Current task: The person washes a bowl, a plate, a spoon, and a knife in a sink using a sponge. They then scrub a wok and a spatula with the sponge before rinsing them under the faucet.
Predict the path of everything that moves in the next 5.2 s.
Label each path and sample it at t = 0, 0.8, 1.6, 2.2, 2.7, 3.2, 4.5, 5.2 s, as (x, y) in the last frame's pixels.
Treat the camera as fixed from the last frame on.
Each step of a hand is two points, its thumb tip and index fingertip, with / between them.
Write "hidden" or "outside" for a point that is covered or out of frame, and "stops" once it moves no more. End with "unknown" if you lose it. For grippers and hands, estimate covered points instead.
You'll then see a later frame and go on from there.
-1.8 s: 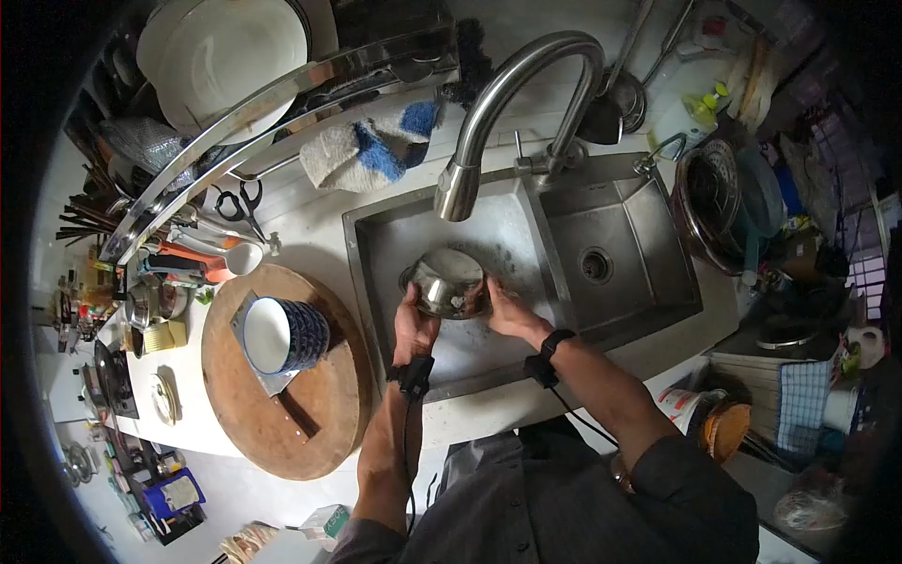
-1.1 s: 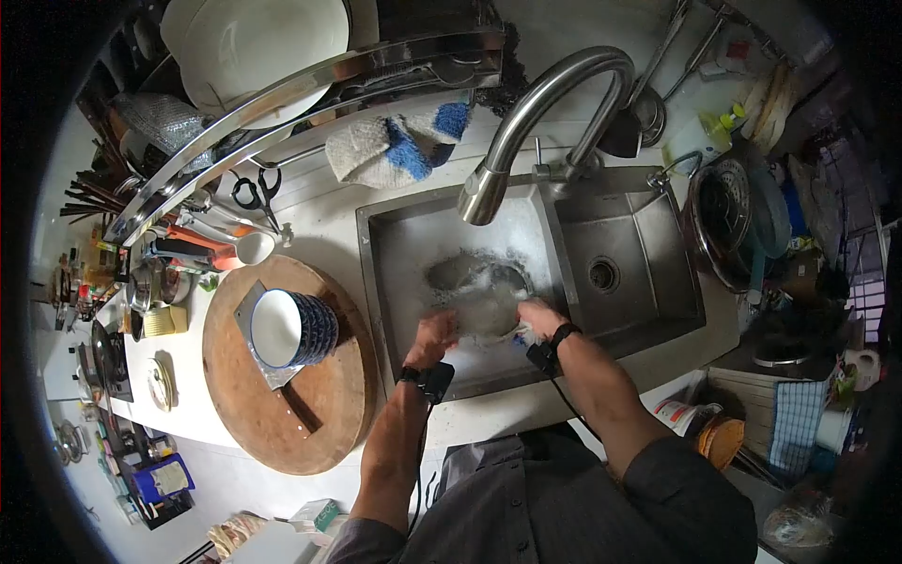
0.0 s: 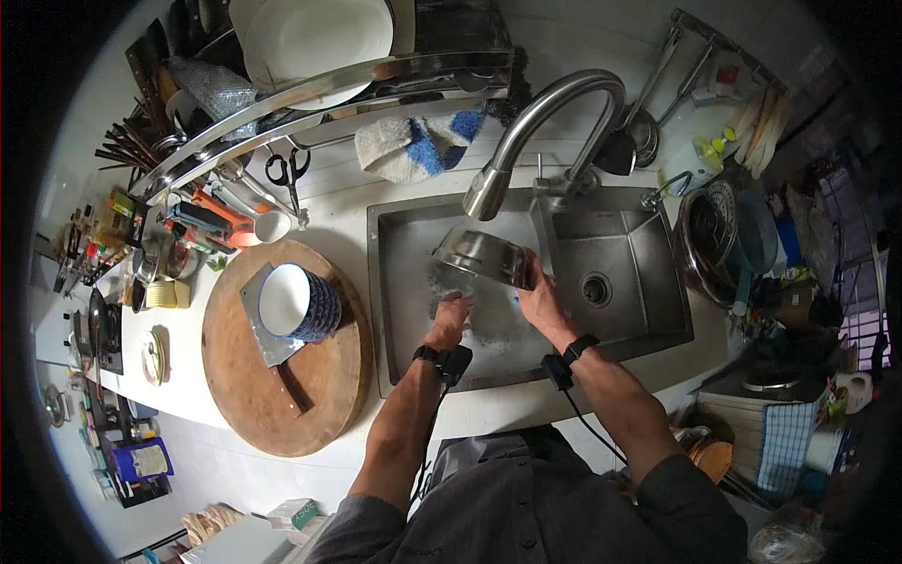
stainless steel bowl: (483, 259) (387, 229) (356, 219) stops
blue and white sponge cloth: hidden (505, 323) (482, 311) (549, 284) (559, 279) (559, 284) stops
left hand: (477, 324)/(473, 299) (404, 263)/(408, 256) (477, 290)/(492, 300) (547, 286)/(541, 284) (549, 295)/(547, 291) (547, 302)/(537, 291) (317, 468)/(321, 464) (229, 515)/(230, 514)
right hand: (518, 279)/(524, 250) (478, 304)/(483, 292) (496, 325)/(486, 297) (565, 280)/(565, 263) (578, 287)/(577, 267) (596, 273)/(590, 261) (311, 468)/(312, 463) (205, 486)/(210, 485)

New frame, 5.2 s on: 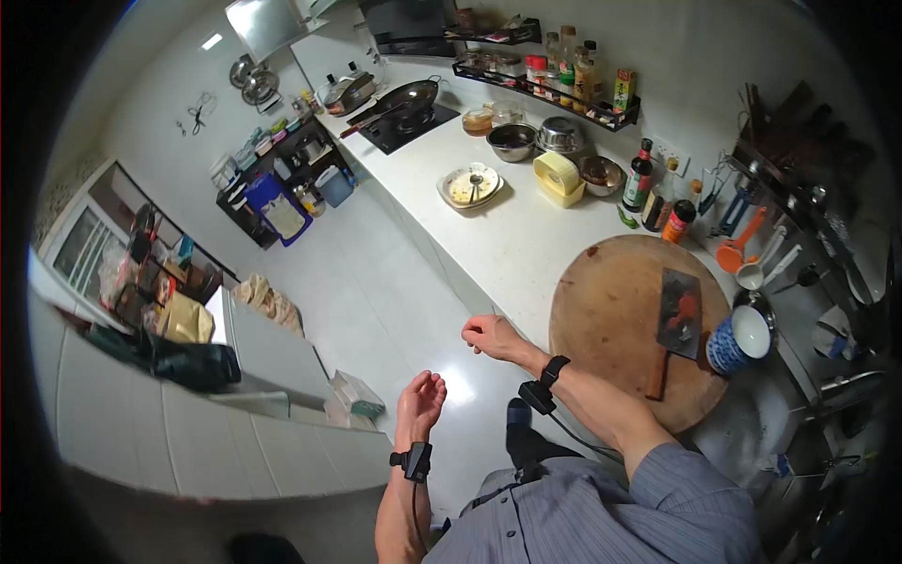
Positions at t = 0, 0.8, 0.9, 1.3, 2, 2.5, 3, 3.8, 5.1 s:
white plate: (469, 185) (469, 185) (469, 185) (473, 191) (510, 209) (635, 320) (702, 489) (749, 432) (722, 429)
metal spoon: (474, 186) (474, 186) (474, 186) (475, 189) (512, 212) (636, 332) (694, 499) (744, 440) (730, 433)
left hand: (426, 373)/(429, 374) (437, 203)/(439, 202) (436, 198)/(436, 198) (443, 174)/(442, 177) (476, 193)/(481, 188) (604, 276)/(617, 270) (702, 456)/(710, 444) (743, 425)/(743, 413) (714, 410)/(710, 407)
right hand: (467, 333)/(466, 338) (500, 206)/(501, 210) (497, 194)/(502, 198) (490, 181)/(502, 184) (523, 204)/(531, 199) (669, 349)/(678, 342) (710, 531)/(718, 525) (771, 449)/(768, 447) (781, 464)/(791, 453)

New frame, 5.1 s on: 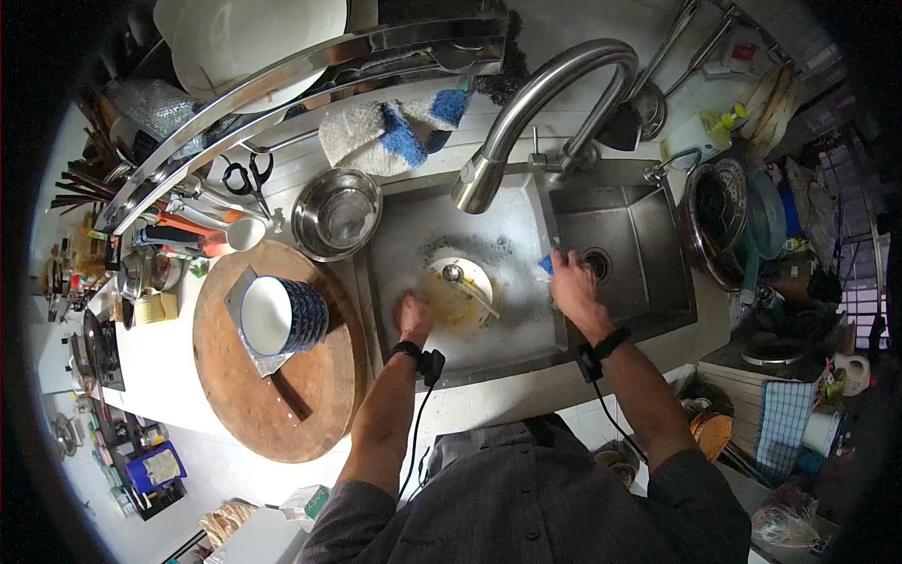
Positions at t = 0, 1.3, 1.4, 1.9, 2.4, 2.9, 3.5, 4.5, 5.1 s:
blue and white sponge cloth: (548, 266) (455, 305) (455, 313) (506, 272) (500, 303) (481, 306) (477, 285) (478, 278) (455, 291)
white plate: (458, 292) (453, 290) (455, 293) (456, 301) (448, 292) (472, 283) (482, 282) hidden hidden
metal spoon: (469, 288) hidden hidden hidden hidden (441, 283) (464, 304) (474, 300) (476, 301)
left hand: (419, 299)/(416, 295) (443, 336)/(443, 330) (437, 336)/(439, 331) (435, 325)/(438, 300) (423, 312)/(422, 294) (456, 288)/(461, 295) (462, 312)/(464, 310) stops
right hand: (556, 276)/(557, 252) (457, 315)/(458, 309) (461, 322)/(462, 317) (503, 277)/(506, 265) (491, 301)/(497, 291) (485, 320)/(484, 294) (476, 299)/(478, 284) (484, 283)/(480, 269) (465, 296)/(458, 281)

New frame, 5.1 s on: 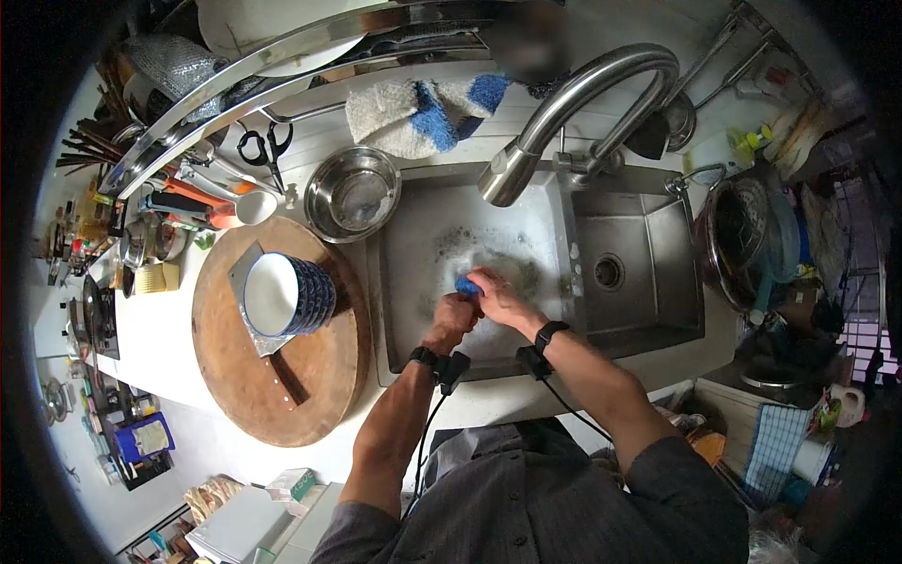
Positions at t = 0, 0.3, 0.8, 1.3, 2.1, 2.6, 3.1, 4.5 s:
blue and white sponge cloth: (467, 285) (491, 268) (475, 271) (490, 280) (487, 271) (486, 297) (481, 305) hidden
metal spoon: (487, 297) (488, 298) (468, 292) (478, 293) (492, 291) (461, 282) hidden (443, 242)
left hand: (476, 301)/(481, 306) (490, 302)/(492, 305) (465, 293)/(469, 304) (475, 306)/(471, 305) (470, 270)/(472, 280) (438, 263)/(442, 263) (459, 301)/(456, 297) (453, 277)/(466, 279)
right hand: (477, 290)/(470, 274) (485, 259)/(495, 266) (481, 287)/(477, 268) (494, 283)/(487, 276) (476, 276)/(481, 282) (488, 309)/(497, 312) (497, 313)/(494, 302) (462, 282)/(458, 286)

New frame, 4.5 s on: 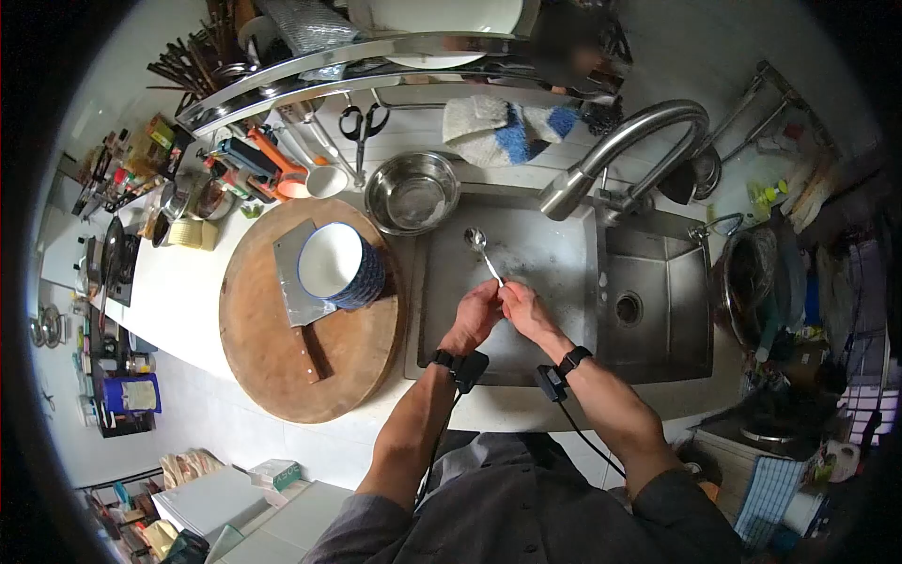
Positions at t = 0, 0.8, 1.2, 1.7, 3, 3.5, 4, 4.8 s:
blue and white sponge cloth: hidden hidden hidden hidden (517, 281) (524, 275) (516, 272) (490, 288)
white plate: hidden hidden hidden hidden (530, 309) (526, 301) (523, 305) (514, 294)
metal spoon: (485, 255) (409, 202) stops
left hand: (495, 283)/(506, 287) (477, 313)/(476, 312) (491, 322)/(487, 314) (481, 316)/(492, 311) (518, 325)/(516, 302) (514, 318)/(516, 293) (509, 318)/(506, 298) (482, 268)/(507, 282)
right hand: (503, 289)/(497, 293) (491, 280)/(495, 276) (533, 334)/(531, 325) (512, 332)/(515, 322) (525, 291)/(534, 283) (537, 282)/(540, 272) (530, 279)/(527, 270) (499, 292)/(499, 291)

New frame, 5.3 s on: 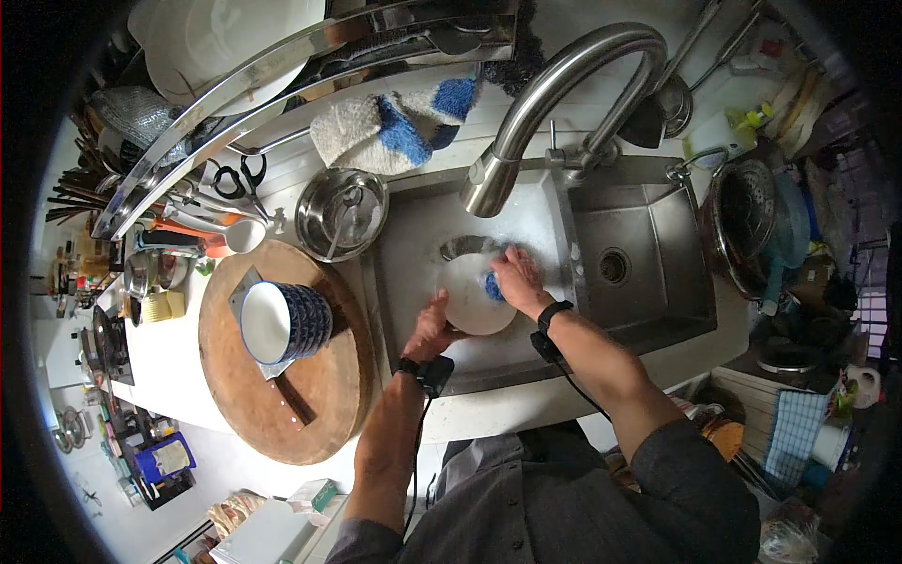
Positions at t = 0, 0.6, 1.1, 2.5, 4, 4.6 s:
blue and white sponge cloth: (496, 283) (491, 284) (492, 264) (494, 281) (485, 278) (429, 270)
white plate: (476, 295) (465, 281) (479, 291) (473, 288) (450, 269) (453, 278)
left hand: (443, 286)/(459, 286) (433, 279)/(460, 279) (460, 296)/(464, 285) (442, 285)/(455, 283) (450, 287)/(447, 280) (449, 301)/(450, 289)
right hand: (498, 276)/(495, 270) (483, 312)/(474, 308) (493, 268)/(498, 255) (497, 286)/(493, 279) (488, 272)/(490, 261) (437, 271)/(431, 250)

